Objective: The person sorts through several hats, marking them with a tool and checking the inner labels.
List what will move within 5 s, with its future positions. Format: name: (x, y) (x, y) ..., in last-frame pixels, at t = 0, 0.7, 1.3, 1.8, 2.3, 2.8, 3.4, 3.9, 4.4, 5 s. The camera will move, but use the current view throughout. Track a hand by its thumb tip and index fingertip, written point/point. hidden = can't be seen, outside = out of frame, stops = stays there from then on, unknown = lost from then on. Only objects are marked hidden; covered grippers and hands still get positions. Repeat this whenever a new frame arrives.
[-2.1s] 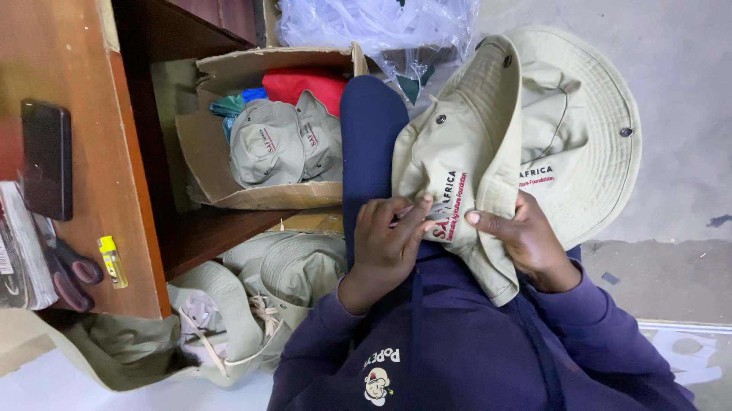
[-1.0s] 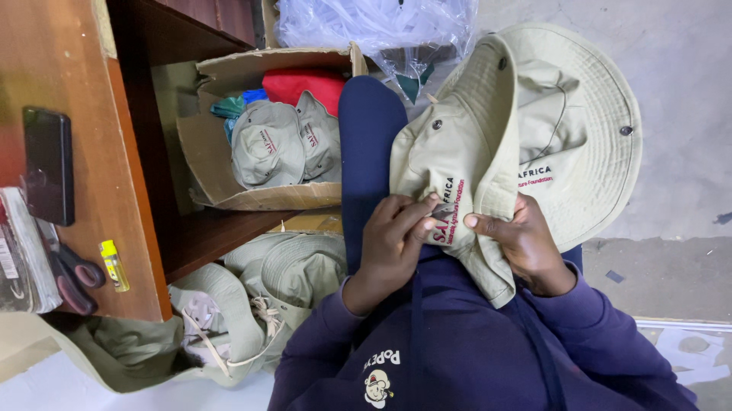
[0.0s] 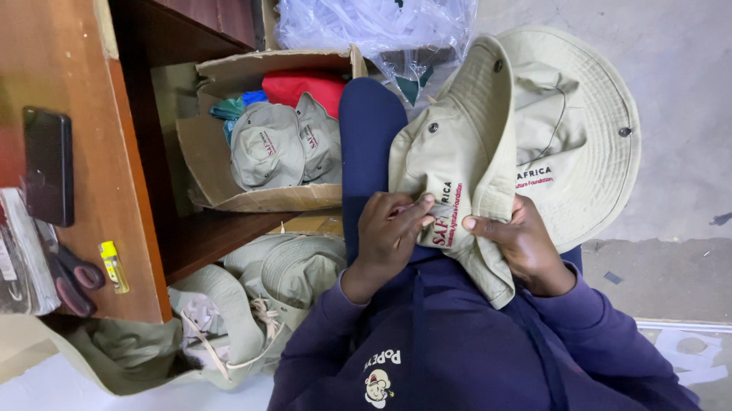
left hand: (430, 218)/(434, 201) (421, 223)/(425, 201) (416, 229)/(422, 210) (422, 228)/(426, 212) (416, 226)/(422, 212) (418, 226)/(425, 209) (418, 233)/(424, 211) (418, 230)/(426, 210) (424, 235)/(430, 222) (412, 227)/(415, 204)
right hand: (455, 224)/(458, 207) (458, 234)/(454, 191) (458, 236)/(450, 190) (456, 243)/(449, 200) (452, 241)/(449, 200) (454, 244)/(451, 203) (454, 245)/(455, 201) (453, 246)/(454, 202) (454, 246)/(455, 204) (457, 243)/(459, 198)

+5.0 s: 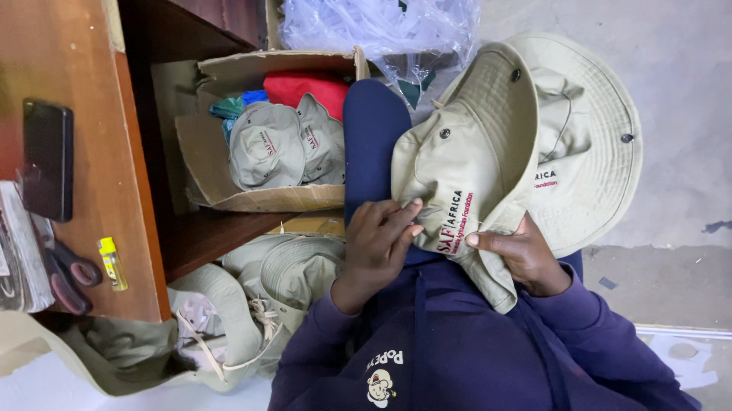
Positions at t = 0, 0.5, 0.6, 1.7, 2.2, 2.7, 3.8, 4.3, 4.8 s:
pink thread snips: (409, 216) (416, 216) (416, 217) (417, 218) (412, 214) (415, 211) (426, 215) (414, 214) (420, 215)

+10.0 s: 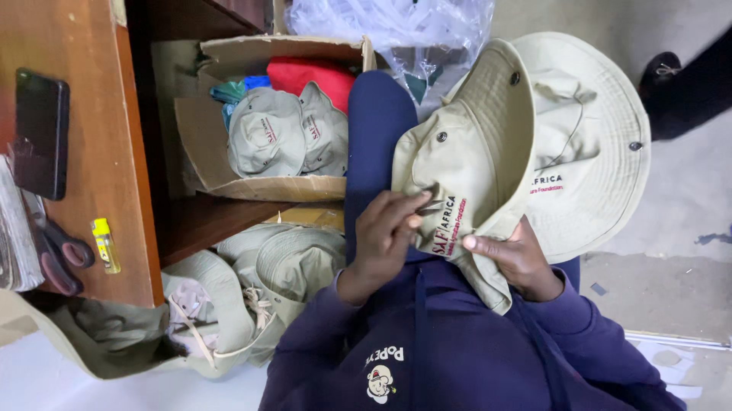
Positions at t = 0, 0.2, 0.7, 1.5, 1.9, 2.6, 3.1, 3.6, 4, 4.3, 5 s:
khaki bucket hat with embroidered logo: (469, 170) (469, 166) (471, 168) (465, 162) (475, 167) (498, 149) (495, 137) (477, 142) (473, 143) (473, 142) (484, 137)
pink thread snips: (421, 207) (363, 203) (253, 195) (118, 186) (98, 196) stops
yellow lighter: (105, 245) (105, 245) (105, 245) (105, 245) (100, 235) (277, 214) (393, 198) (411, 213) stops
left hand: (416, 215)/(427, 195) (416, 237)/(432, 242) (378, 210)/(370, 168) (137, 192)/(120, 179) (115, 236)/(109, 244) (270, 233)/(266, 207) (411, 204)/(407, 194) (407, 187)/(421, 231) (411, 189)/(418, 228) (407, 186)/(417, 227) (391, 196)/(432, 221)
right hand: (458, 242)/(459, 198) (479, 216)/(471, 194) (497, 203)/(479, 186) (483, 228)/(471, 208) (477, 224)/(468, 190) (475, 226)/(473, 211) (472, 222)/(469, 193) (459, 226)/(451, 222) (453, 226)/(450, 237) (453, 227)/(451, 235) (467, 223)/(460, 209)

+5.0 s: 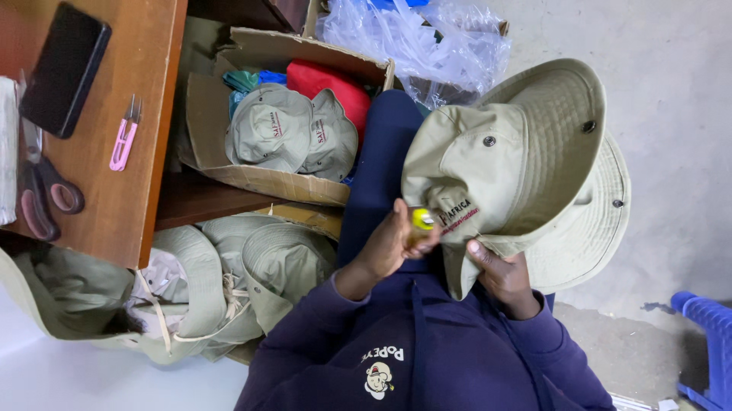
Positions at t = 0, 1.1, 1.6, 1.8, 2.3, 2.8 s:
left hand: (408, 201)/(438, 234) (427, 198)/(427, 235) (429, 201)/(422, 235) (432, 202)/(419, 236) (426, 206)/(417, 237) (426, 208)/(418, 237)
right hand: (471, 241)/(467, 227) (458, 246)/(454, 244) (461, 243)/(459, 243) (458, 241)/(457, 244) (473, 244)/(471, 253) (470, 239)/(469, 248)

